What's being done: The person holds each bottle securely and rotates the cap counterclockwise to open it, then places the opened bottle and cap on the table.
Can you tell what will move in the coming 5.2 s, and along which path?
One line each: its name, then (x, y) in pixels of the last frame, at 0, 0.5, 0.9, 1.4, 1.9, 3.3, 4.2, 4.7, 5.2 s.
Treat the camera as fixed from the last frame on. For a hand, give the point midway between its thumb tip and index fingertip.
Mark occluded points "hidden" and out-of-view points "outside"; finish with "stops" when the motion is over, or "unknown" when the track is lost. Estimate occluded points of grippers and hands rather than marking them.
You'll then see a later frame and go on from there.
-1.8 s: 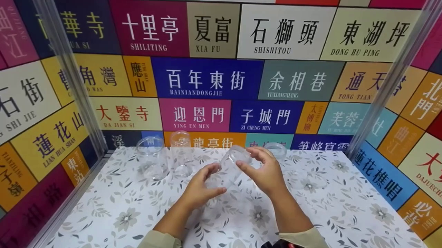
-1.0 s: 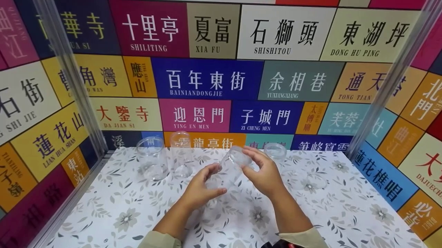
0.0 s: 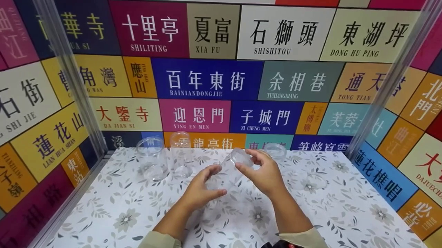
slim clear plastic bottle: (224, 174) (223, 172) (219, 169) (208, 161) (208, 159) (207, 155) stops
small clear plastic cap: (242, 158) (246, 154) (251, 153) (267, 154) (297, 159) (340, 179) (340, 183) stops
left hand: (228, 174) (226, 173) (221, 169) (215, 164) (212, 160) (208, 159) stops
right hand: (244, 154) (249, 150) (253, 148) (268, 151) (299, 155) (347, 172) (347, 178) (348, 174) (341, 165)

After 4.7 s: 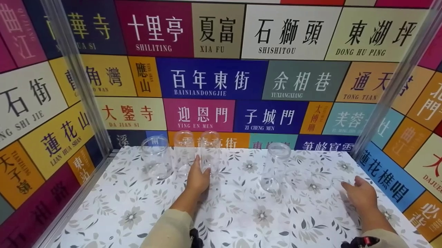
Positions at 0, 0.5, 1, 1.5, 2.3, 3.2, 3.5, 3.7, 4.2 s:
wider clear plastic bottle: (274, 169) (274, 169) (274, 169) (274, 169) (274, 169) (258, 173) (252, 172) (249, 171) (244, 170)
wide clear plastic cap: (279, 149) (279, 149) (279, 149) (279, 149) (279, 149) (268, 151) (263, 151) (260, 151) (255, 151)
left hand: (208, 158) (210, 158) (220, 163) (227, 164) (235, 168) (240, 170) (242, 171) stops
right hand: (353, 174) (346, 165) (335, 160) (313, 153) (287, 147) (274, 147) (270, 148) (267, 148) (261, 147)

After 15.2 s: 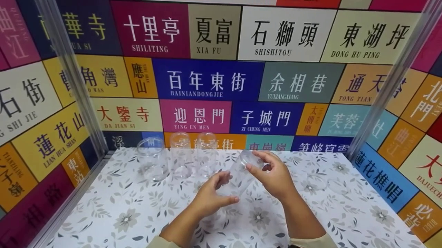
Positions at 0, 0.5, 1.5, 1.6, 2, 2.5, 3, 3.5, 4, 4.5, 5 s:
wider clear plastic bottle: (238, 178) (239, 179) (239, 179) (239, 179) (237, 178) (234, 174) (232, 169) (236, 163) (236, 158) stops
wide clear plastic cap: (251, 160) (252, 161) (252, 161) (252, 161) (254, 159) (260, 154) (278, 158) (305, 173) (318, 188) (321, 198) (321, 197)
right hand: (253, 155) (255, 155) (254, 155) (254, 155) (257, 153) (262, 150) (277, 153) (301, 167) (319, 181) (327, 193) (329, 196)

